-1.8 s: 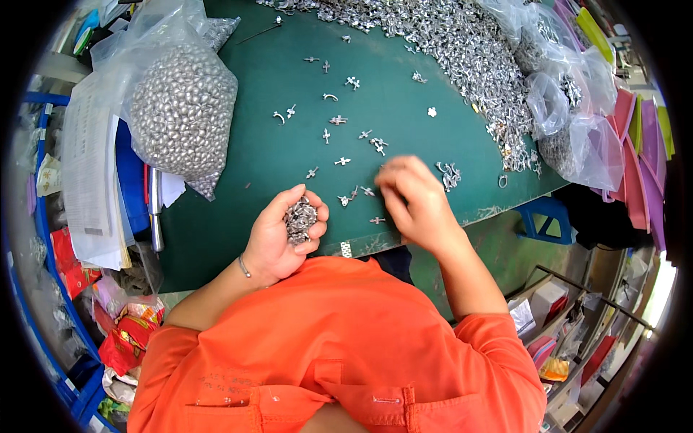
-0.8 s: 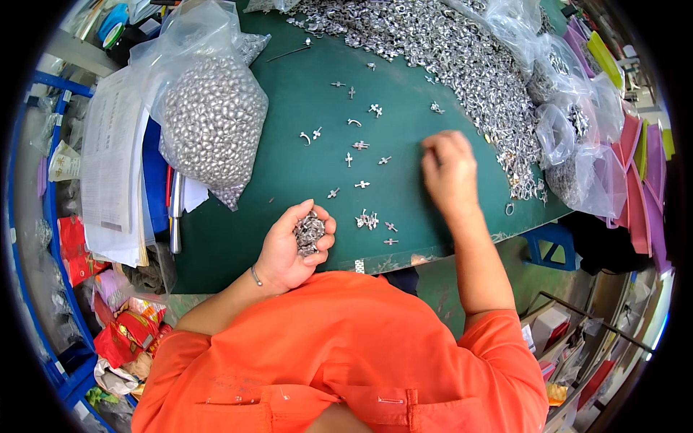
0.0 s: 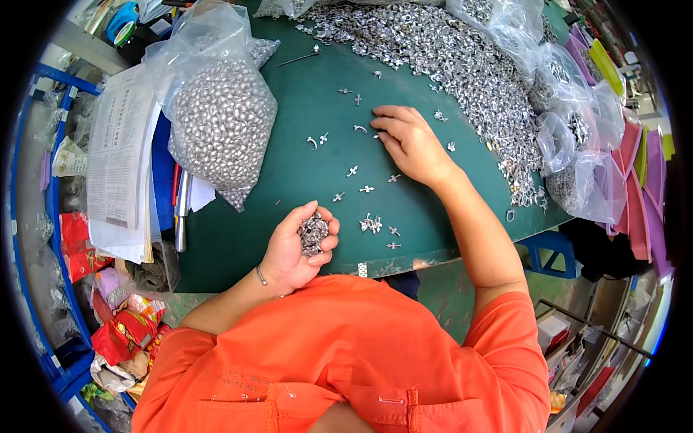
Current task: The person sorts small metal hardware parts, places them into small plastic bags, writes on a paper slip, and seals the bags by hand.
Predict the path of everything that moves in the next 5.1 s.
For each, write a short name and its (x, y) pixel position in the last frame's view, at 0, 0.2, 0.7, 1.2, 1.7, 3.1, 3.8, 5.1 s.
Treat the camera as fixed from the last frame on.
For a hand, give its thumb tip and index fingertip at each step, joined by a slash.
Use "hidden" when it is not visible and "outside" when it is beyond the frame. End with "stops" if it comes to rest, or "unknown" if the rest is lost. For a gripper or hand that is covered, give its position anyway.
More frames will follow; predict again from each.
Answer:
handful of silver cross charms: (313, 234) (291, 230) (299, 226) (302, 226) (299, 226) (302, 226) (297, 228) (319, 226)
small cluster of silver cross charms: (370, 224) (370, 224) (370, 224) (370, 224) (370, 224) (399, 213) hidden hidden
left hand: (307, 202)/(320, 216) (289, 198)/(302, 210) (292, 196)/(306, 207) (296, 195)/(310, 208) (294, 195)/(307, 207) (300, 194)/(310, 205) (297, 197)/(306, 208) (318, 197)/(331, 204)
right hand: (384, 136)/(376, 129) (376, 172)/(362, 163) (344, 184)/(341, 176) (353, 117)/(347, 109) (390, 198)/(382, 176) (380, 197)/(393, 191) (386, 157)/(390, 151) (502, 117)/(501, 110)

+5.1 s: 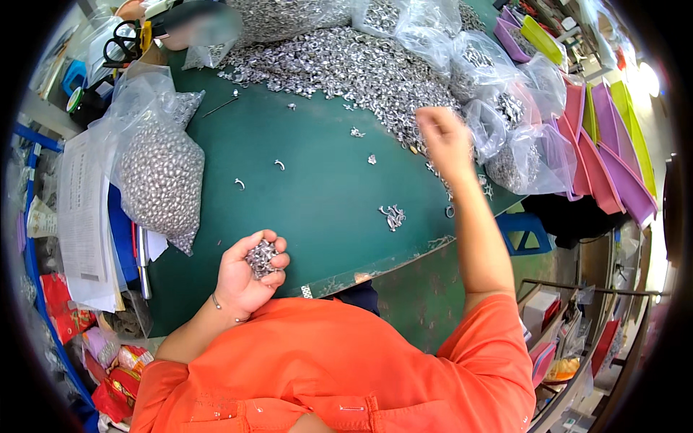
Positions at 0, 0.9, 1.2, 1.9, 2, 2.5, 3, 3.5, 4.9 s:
handful of silver cross charms: (261, 258) (282, 238) (246, 134) outside outside hidden hidden hidden hidden
left hand: (256, 231)/(268, 236) (270, 209)/(286, 215) (238, 95)/(248, 104) outside outside outside (272, 152)/(263, 125) (263, 224)/(267, 211) (171, 267)/(167, 249)
right hand: (426, 119)/(424, 113) (315, 208)/(309, 204) (338, 210)/(332, 207) (386, 227)/(386, 226) (386, 229)/(386, 228) (381, 234)/(380, 232) (347, 170)/(349, 139) (241, 107)/(236, 105) (358, 175)/(353, 168)

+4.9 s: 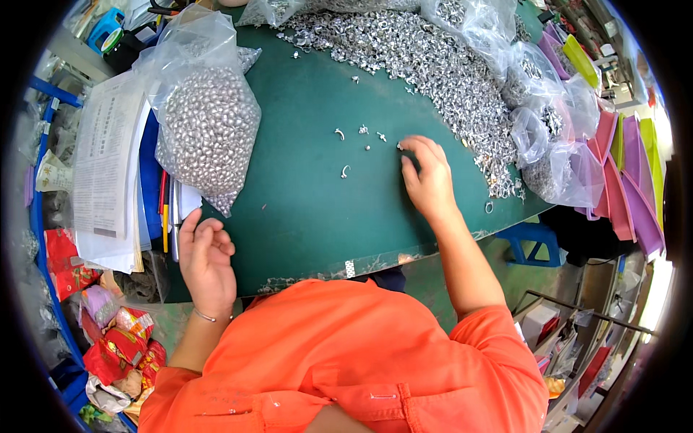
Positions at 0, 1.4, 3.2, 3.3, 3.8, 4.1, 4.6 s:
large clear bag of metal parts: (363, 4) (363, 4) outside outside outside outside outside
batch of mixed silver metal parts: hidden (355, 38) (355, 38) (355, 38) (357, 39) (358, 44) (367, 51)
left hand: (202, 228)/(197, 209) (145, 136)/(141, 128) (303, 23)/(293, 19) (301, 21)/(288, 18) (321, 44)/(322, 39) (319, 37)/(315, 33) (342, 37)/(325, 31)
right hand: (408, 156)/(405, 148) (437, 96)/(434, 91) outside outside outside outside (386, 26)/(398, 17)

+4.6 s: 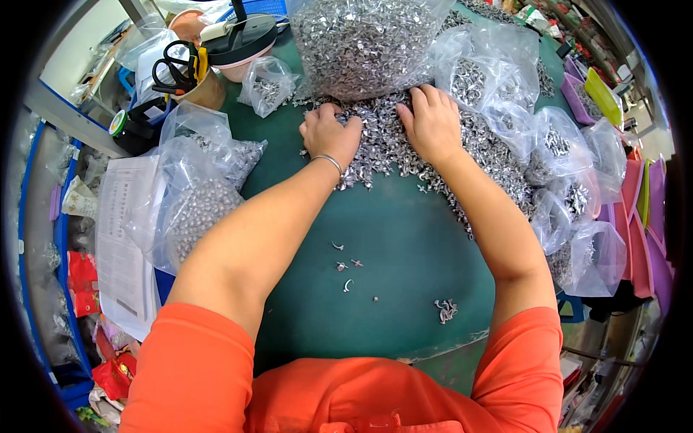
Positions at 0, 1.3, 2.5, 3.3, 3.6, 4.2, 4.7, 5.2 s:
batch of mixed silver metal parts: (379, 141) (378, 178) (372, 223) stops
left hand: (354, 120)/(337, 111) (377, 129)/(371, 112) (358, 229)/(367, 196) (373, 304)/(388, 274) (374, 307)/(389, 280) (340, 317)/(350, 313) (362, 325)/(372, 309) (398, 280)/(408, 275)
right hand: (399, 108)/(412, 95) (393, 131)/(396, 119) (379, 235)/(385, 194) (424, 309)/(426, 301) (437, 306)/(441, 298) (423, 301)/(425, 296) (391, 330)/(396, 326) (400, 331)/(402, 330)

